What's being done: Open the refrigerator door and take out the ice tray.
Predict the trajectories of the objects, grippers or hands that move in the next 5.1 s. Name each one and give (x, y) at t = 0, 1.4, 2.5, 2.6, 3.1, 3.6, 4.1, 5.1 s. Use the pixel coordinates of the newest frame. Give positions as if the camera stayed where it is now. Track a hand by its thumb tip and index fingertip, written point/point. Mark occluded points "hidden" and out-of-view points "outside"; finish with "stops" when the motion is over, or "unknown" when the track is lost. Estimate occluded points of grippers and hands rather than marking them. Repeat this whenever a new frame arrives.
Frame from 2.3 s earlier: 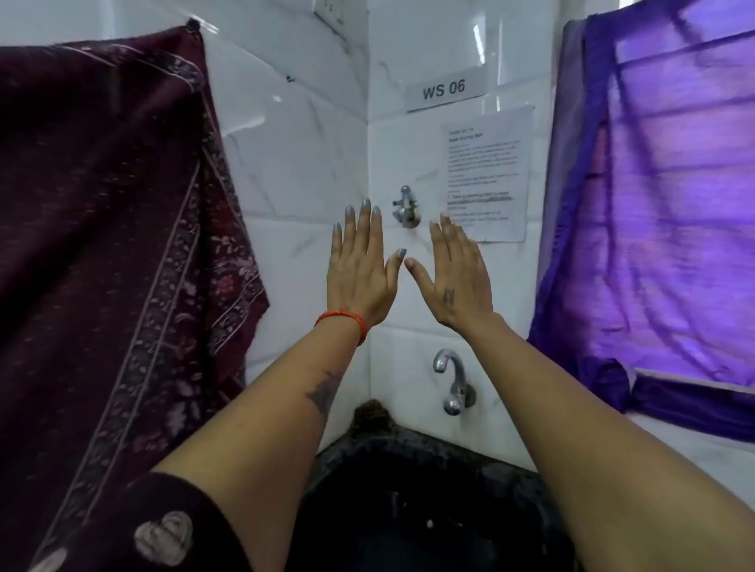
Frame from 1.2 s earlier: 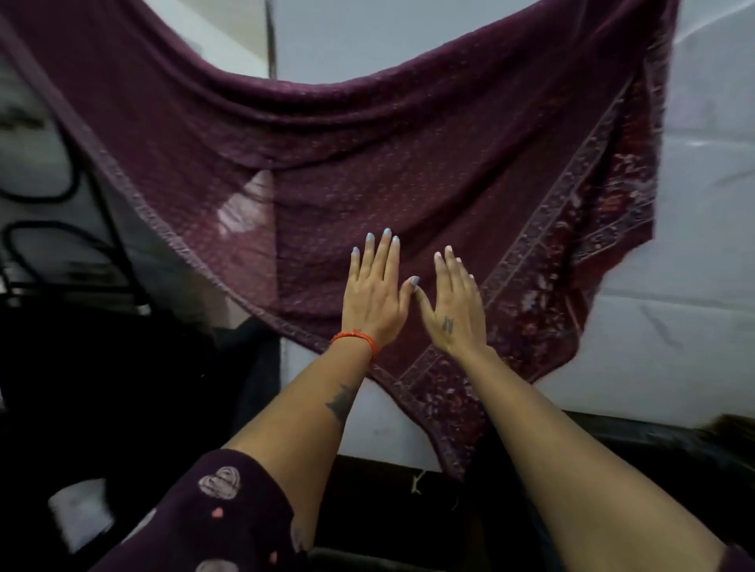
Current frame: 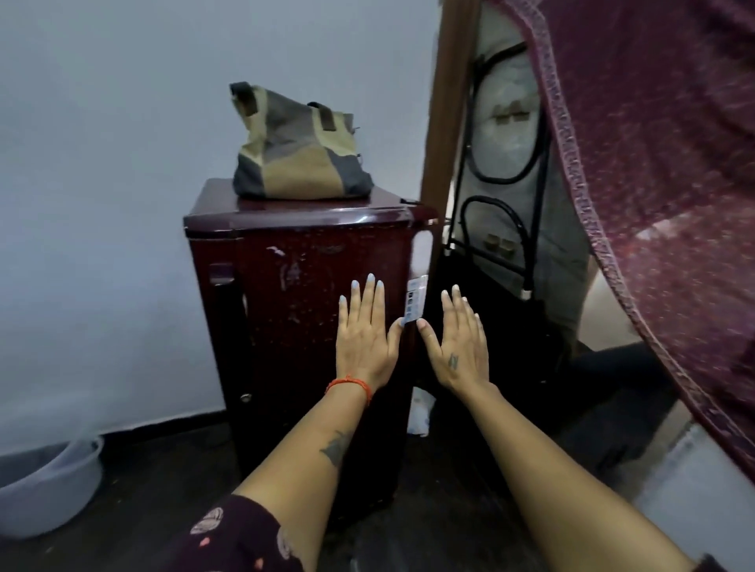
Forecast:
maroon refrigerator door: (319, 360) (265, 309) (317, 362) (329, 374) (427, 426) (493, 451) (524, 461) (686, 440)
left hand: (401, 318)/(375, 280) (230, 328)/(218, 319) (282, 393)/(269, 374) (299, 404)/(287, 383) (377, 444)/(339, 412) (459, 463)/(414, 406) (468, 475)/(462, 415) (594, 460)/(585, 408)
right hand: (418, 319)/(447, 289) (216, 300)/(236, 291) (279, 362)/(292, 343) (299, 371)/(308, 351) (429, 407)/(426, 386) (476, 456)/(500, 415) (482, 475)/(489, 428) (614, 440)/(637, 398)

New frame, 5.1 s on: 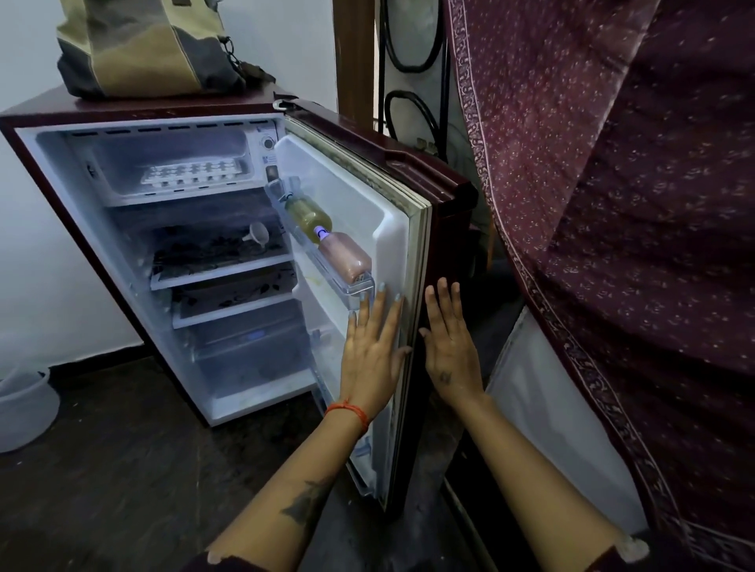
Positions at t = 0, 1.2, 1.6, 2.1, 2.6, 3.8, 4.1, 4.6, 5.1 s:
maroon refrigerator door: (354, 301) (416, 289) stops
white ice tray: (192, 175) (192, 175) (192, 175) (192, 175) (192, 175) (190, 169) (189, 167) (185, 180) (182, 214)
left hand: (404, 343)/(395, 296) (264, 335)/(239, 305) (201, 304)/(181, 280) (197, 260)/(177, 245) (192, 219)/(167, 205) (154, 172)/(147, 179) (150, 170)/(141, 173) (141, 193)/(139, 193) (129, 231)/(129, 227)
right hand: (423, 324)/(431, 280) (279, 336)/(295, 301) (221, 303)/(244, 277) (214, 258)/(232, 242) (207, 215)/(223, 204) (216, 165)/(235, 164) (216, 163)/(233, 163) (212, 180)/(233, 178) (218, 221)/(241, 215)

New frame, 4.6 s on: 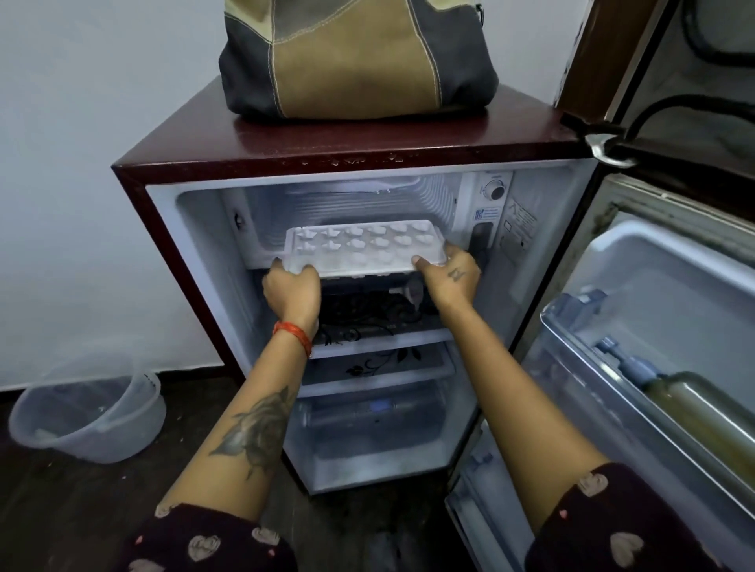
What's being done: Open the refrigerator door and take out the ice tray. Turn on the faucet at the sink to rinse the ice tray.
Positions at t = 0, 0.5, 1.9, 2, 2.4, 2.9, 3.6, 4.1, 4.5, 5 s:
white ice tray: (365, 248) (369, 329) outside outside outside hidden hidden hidden hidden hidden
left hand: (305, 271)/(298, 264) (292, 367)/(291, 354) outside outside outside unknown
right hand: (410, 257)/(436, 248) (429, 351)/(457, 331) outside outside unknown

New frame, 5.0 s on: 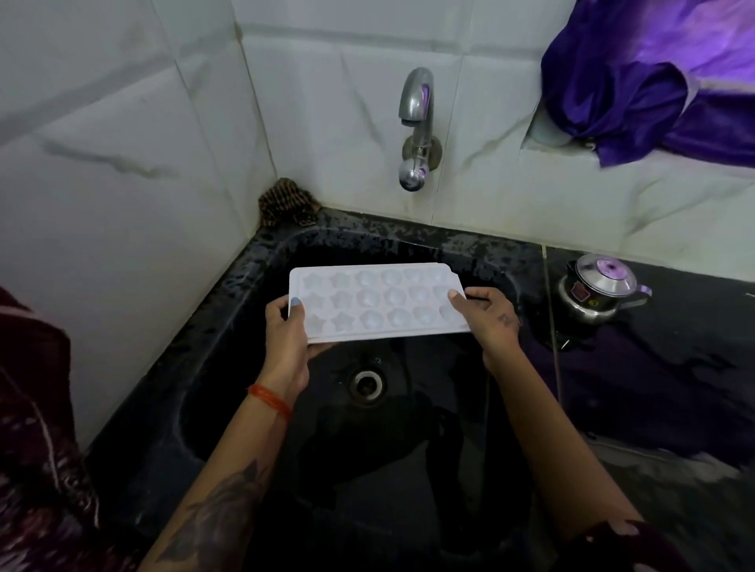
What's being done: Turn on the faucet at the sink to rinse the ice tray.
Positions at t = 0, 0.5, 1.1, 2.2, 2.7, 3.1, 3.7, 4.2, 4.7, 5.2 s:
white ice tray: (379, 302) (374, 271) (375, 265) (383, 281) (399, 275) (394, 277) (443, 290) (461, 304) (414, 280) (365, 274)
left hand: (297, 295)/(298, 293) (288, 268)/(290, 266) (291, 261)/(293, 260) (302, 273)/(305, 272) (320, 266)/(323, 265) (318, 269)/(321, 268) (366, 281)/(372, 273) (387, 295)/(388, 283) (344, 273)/(342, 263) (292, 261)/(293, 262)
right hand: (451, 291)/(464, 292) (398, 157)/(431, 156) (399, 174)/(411, 157) (396, 180)/(410, 171) (401, 186)/(411, 153) (450, 254)/(459, 263) (506, 296)/(511, 280) (529, 314)/(539, 293) (479, 284)/(487, 264) (429, 270)/(439, 253)

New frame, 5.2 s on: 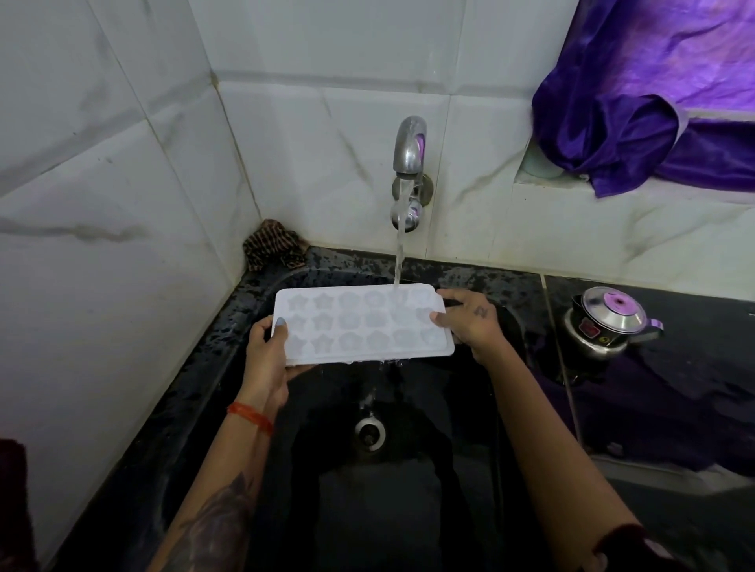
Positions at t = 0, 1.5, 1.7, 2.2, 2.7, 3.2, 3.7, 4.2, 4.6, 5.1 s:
white ice tray: (362, 323) (356, 333) (358, 333) (371, 349) (386, 372) (389, 359) (391, 347) (390, 336) stops
left hand: (283, 317)/(284, 315) (270, 328)/(278, 323) (270, 327)/(279, 321) (275, 346)/(286, 343) (287, 341)/(318, 354) (294, 339)/(304, 345) (295, 323)/(301, 333) (289, 315)/(297, 319) stops
right hand: (430, 315)/(438, 295) (401, 219)/(413, 198) (418, 253)/(431, 237) (438, 329)/(437, 316) (463, 352)/(458, 337) (450, 344)/(454, 324) (454, 338)/(454, 309) (453, 324)/(449, 304) (460, 336)/(456, 312) (465, 331)/(452, 318)

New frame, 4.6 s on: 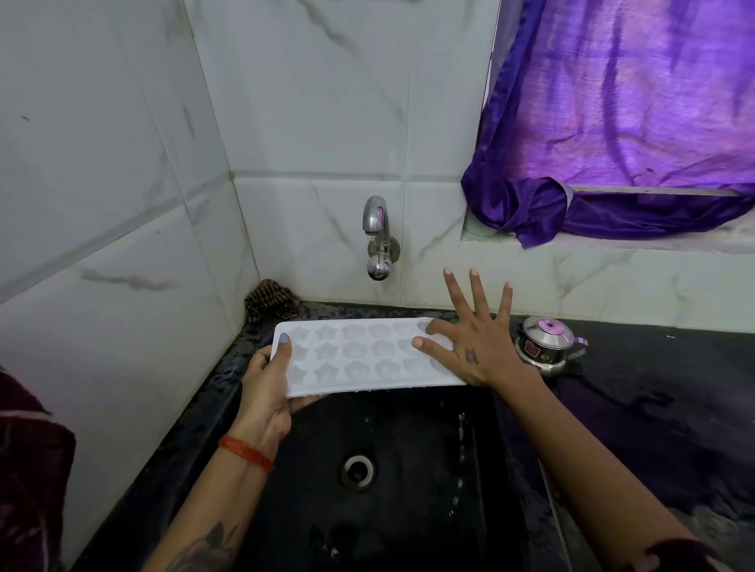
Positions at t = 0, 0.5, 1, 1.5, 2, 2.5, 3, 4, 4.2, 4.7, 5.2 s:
right hand: (413, 337)/(417, 332) (416, 333)/(413, 335) (419, 333)/(414, 326) (423, 332)/(421, 334) (409, 330)/(405, 326) (397, 334)/(400, 334) (397, 337)/(393, 333) (397, 342)/(399, 337) (398, 341)/(397, 335) (371, 349)/(374, 333) (371, 349)/(375, 336)

